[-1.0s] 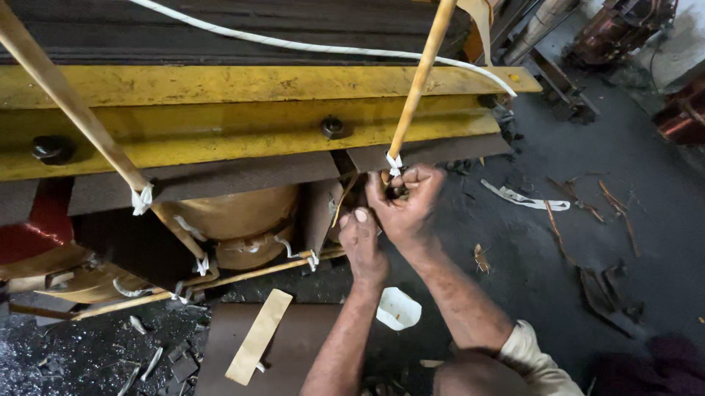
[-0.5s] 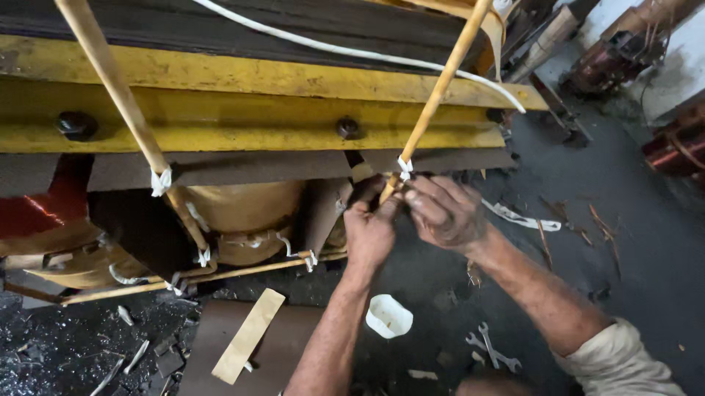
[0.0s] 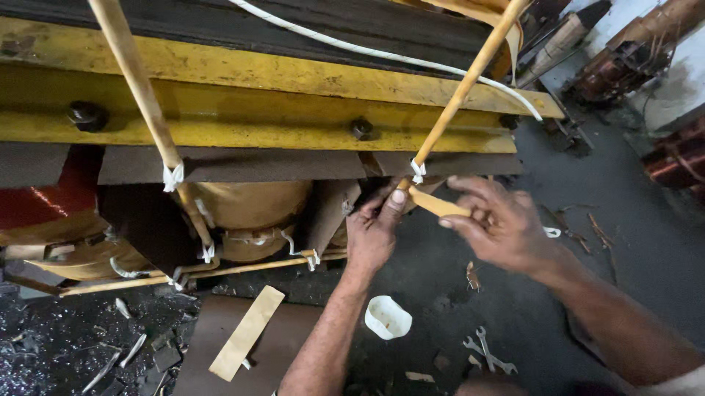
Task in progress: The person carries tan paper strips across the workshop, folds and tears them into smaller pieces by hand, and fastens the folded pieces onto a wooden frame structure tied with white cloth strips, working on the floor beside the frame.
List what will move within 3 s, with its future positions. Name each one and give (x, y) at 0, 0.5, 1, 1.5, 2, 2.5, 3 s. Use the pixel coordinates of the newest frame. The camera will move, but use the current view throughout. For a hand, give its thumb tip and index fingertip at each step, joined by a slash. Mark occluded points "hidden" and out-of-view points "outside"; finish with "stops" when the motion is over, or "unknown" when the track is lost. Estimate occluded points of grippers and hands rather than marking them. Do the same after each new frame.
tan paper strip: (436, 205) (389, 221) (370, 188) (384, 189) (399, 190) (407, 193) (410, 208)
left hand: (403, 188)/(406, 176) (393, 215)/(396, 197) (389, 191)/(396, 191) (377, 193)/(381, 190) (402, 204)/(402, 178) (401, 198)/(403, 181) (417, 195)/(394, 173)
right hand: (445, 222)/(452, 184) (375, 227)/(388, 186) (403, 205)/(434, 187) (393, 187)/(426, 186) (405, 211)/(428, 181) (417, 195)/(424, 191) (414, 232)/(446, 207)

